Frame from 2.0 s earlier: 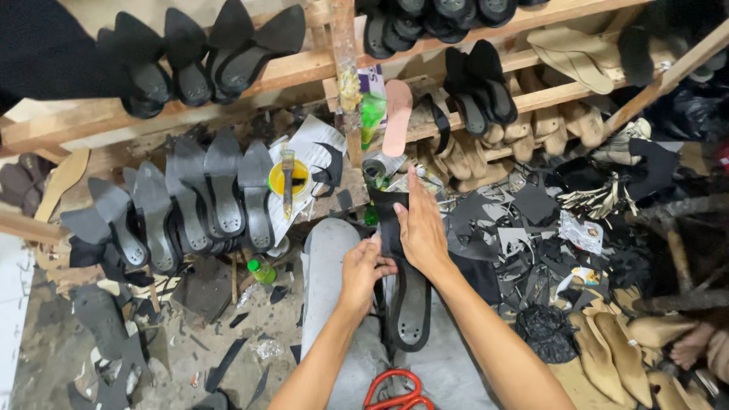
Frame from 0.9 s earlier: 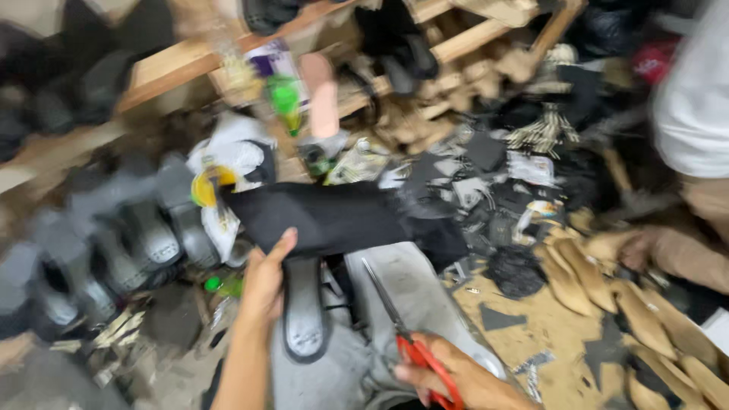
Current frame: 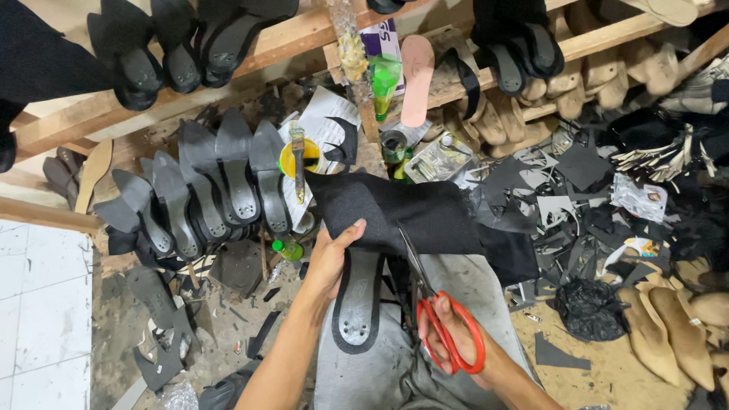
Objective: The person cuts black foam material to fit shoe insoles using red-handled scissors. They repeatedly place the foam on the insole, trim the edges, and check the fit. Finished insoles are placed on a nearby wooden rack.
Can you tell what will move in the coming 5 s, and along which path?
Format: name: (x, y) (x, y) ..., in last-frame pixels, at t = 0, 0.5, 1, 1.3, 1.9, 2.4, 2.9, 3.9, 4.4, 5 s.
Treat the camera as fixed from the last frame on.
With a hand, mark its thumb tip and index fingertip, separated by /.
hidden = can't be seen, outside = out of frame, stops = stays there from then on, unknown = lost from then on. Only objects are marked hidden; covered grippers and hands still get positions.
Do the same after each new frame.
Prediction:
red-handled scissors: (435, 305) (428, 276) (420, 259) (405, 243) (431, 256) (441, 297) (440, 300) (431, 295) (461, 238) (445, 281)
gray pointed insole with black edging: (358, 264) (352, 268) (348, 266) (344, 270) (317, 273) (302, 245) (312, 251) (310, 259) (407, 303) (341, 307)
left hand: (361, 223)/(360, 208) (359, 226)/(356, 213) (356, 227)/(359, 222) (351, 234)/(353, 224) (317, 227)/(345, 235) (301, 279)/(317, 229) (341, 257)/(324, 223) (333, 271)/(324, 237) (356, 302)/(369, 276) (334, 280)/(370, 272)
right hand: (442, 294)/(423, 334) (436, 261)/(425, 306) (428, 245)/(421, 293) (413, 229)/(410, 273) (440, 244)/(441, 287) (447, 303)/(445, 325) (449, 312)/(437, 321) (429, 311)/(438, 318) (412, 271)/(405, 244) (426, 302)/(429, 300)

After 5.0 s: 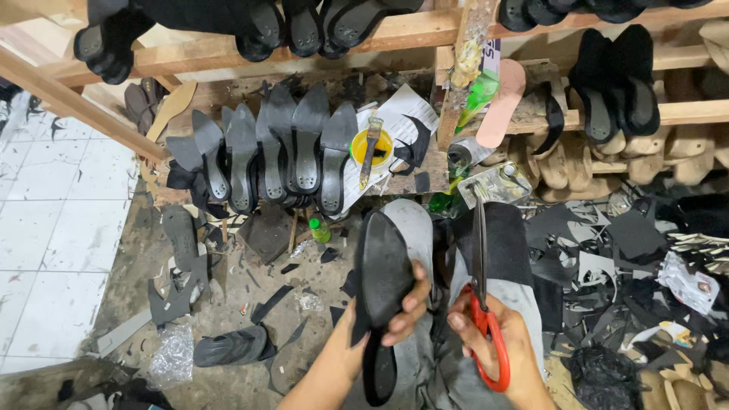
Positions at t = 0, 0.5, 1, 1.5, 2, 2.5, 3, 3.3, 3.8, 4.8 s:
red-handled scissors: (481, 305) (464, 333) (458, 339) (455, 339) (462, 334) (466, 329) (473, 329) (480, 329) (465, 337) (462, 333)
gray pointed insole with black edging: (382, 298) (393, 289) (394, 290) (392, 301) (398, 307) (397, 316) (389, 326) (380, 325) (342, 241) (354, 233)
left hand: (382, 271)/(418, 274) (391, 244)/(379, 212) (394, 244)/(385, 217) (400, 254)/(393, 222) (407, 262)/(403, 228) (416, 274)/(415, 242) (418, 290)/(424, 257) (408, 292)/(418, 266) (370, 279)/(362, 227) (386, 264)/(371, 221)
right hand: (455, 320)/(457, 319) (478, 357)/(438, 335) (470, 351)/(442, 349) (470, 357)/(437, 341) (476, 355)/(443, 344) (469, 349)/(452, 344) (482, 347)/(463, 350) (491, 340)/(471, 353) (481, 355)/(462, 369) (457, 348)/(458, 358)

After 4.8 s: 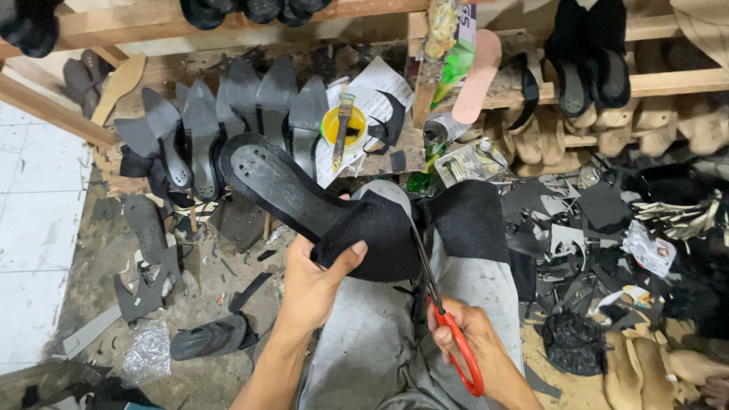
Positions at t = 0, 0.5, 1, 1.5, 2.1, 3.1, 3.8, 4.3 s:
red-handled scissors: (442, 314) (442, 314) (442, 314) (444, 312) (427, 388) stops
gray pointed insole with black edging: (328, 219) (331, 221) (334, 217) (332, 211) (369, 259) (425, 296) (443, 265) (462, 264)
left hand: (363, 249)/(346, 205) (365, 255)/(358, 215) (365, 259)/(359, 219) (351, 244)/(350, 212) (391, 273)/(397, 280) (387, 253)/(383, 260) (442, 285)/(437, 262) (466, 274)/(456, 280)
right hand: (438, 328)/(439, 336) (451, 324)/(424, 321) (446, 329)/(442, 340) (441, 327)/(441, 338) (432, 300)/(440, 262) (469, 268)/(463, 275) (449, 264)/(456, 250) (487, 273)/(497, 271)

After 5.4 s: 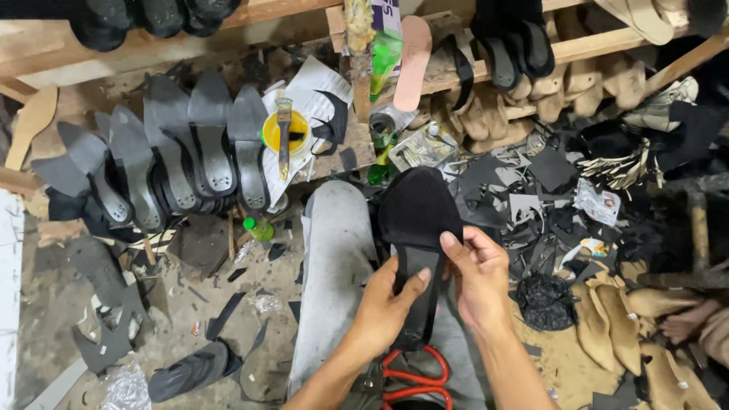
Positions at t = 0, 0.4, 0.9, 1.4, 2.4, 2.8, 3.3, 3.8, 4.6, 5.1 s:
gray pointed insole with black edging: (418, 257) (418, 274) (397, 293) (407, 332) (486, 207) (547, 30) (513, 33) stops
black foam sheet: (419, 184) (419, 184) (419, 184) (419, 184) (419, 184) (419, 184) (424, 187) (431, 193) (442, 229) (444, 222)
left hand: (432, 270)/(433, 259) (371, 237)/(375, 239) (364, 240)/(361, 240) (379, 294)/(375, 279) (339, 252)/(342, 222) (398, 255)/(381, 216) (408, 243)/(406, 218) (422, 264)/(389, 196) (403, 238)/(375, 182) (289, 113)/(280, 75)
right hand: (446, 237)/(446, 233) (447, 245)/(449, 248) (426, 264)/(430, 238) (439, 291)/(442, 283) (506, 275)/(500, 264) (584, 83)/(559, 91) (465, 249)/(464, 237) (468, 245)/(433, 223) (504, 236)/(480, 221) (481, 209)/(472, 203)

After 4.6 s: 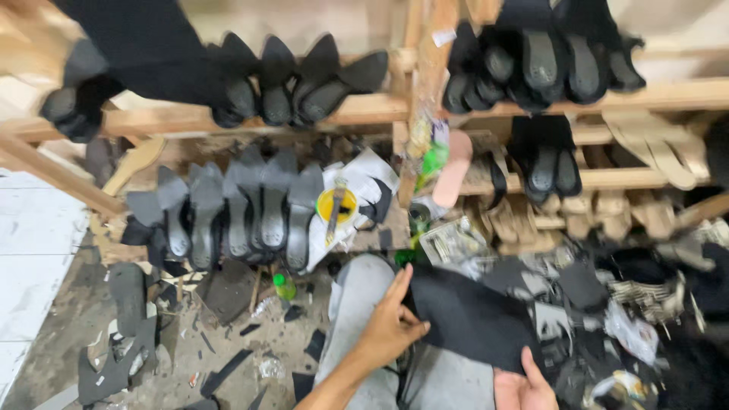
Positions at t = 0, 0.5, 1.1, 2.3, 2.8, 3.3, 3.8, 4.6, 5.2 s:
black foam sheet: (469, 319) (471, 313) (452, 314) (460, 320) (522, 278) (494, 302) (473, 289) (457, 291) (468, 293)
gray pointed insole with black edging: hidden (216, 99) (213, 81) (393, 311) (450, 341) (454, 356) stops
left hand: (424, 324)/(405, 263) (345, 192)/(345, 162) (220, 86)/(210, 87) (374, 342)/(386, 314) (441, 379)/(450, 346) (466, 302)/(471, 242) (450, 307)/(439, 234) (426, 310)/(403, 247) (429, 305)/(409, 240)
right hand: (527, 344)/(503, 324) (505, 311)/(496, 303) (478, 318)/(480, 313) (449, 308)/(461, 291) (529, 255)/(528, 232) (502, 279)/(502, 253) (515, 318)/(480, 295) (500, 316)/(509, 295) (499, 317)/(524, 293)

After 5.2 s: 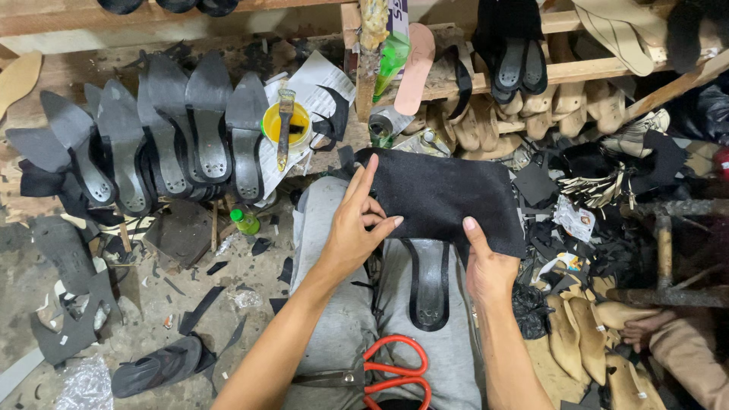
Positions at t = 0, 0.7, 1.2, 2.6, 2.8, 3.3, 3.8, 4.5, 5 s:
black foam sheet: (442, 203) (442, 208) (440, 207) (436, 206) (433, 206) (441, 208) (443, 224) (440, 207) (408, 217)
gray pointed insole with black edging: (428, 264) (428, 264) (428, 264) (428, 264) (428, 264) (431, 261) (421, 264) (418, 265) (413, 265)
left hand: (398, 221)/(372, 155) (399, 230)/(372, 167) (399, 229)/(371, 167) (399, 231)/(368, 171) (407, 238)/(370, 172) (424, 274)/(404, 254) (410, 269)/(401, 253) (414, 267)/(405, 256) (409, 263)/(401, 253)
right hand: (466, 223)/(489, 197) (466, 227)/(487, 205) (464, 225)/(481, 204) (458, 224)/(474, 200) (443, 240)/(459, 214) (437, 237)/(450, 229) (546, 166)/(636, 121) (356, 175)/(377, 116) (397, 165)/(432, 110)

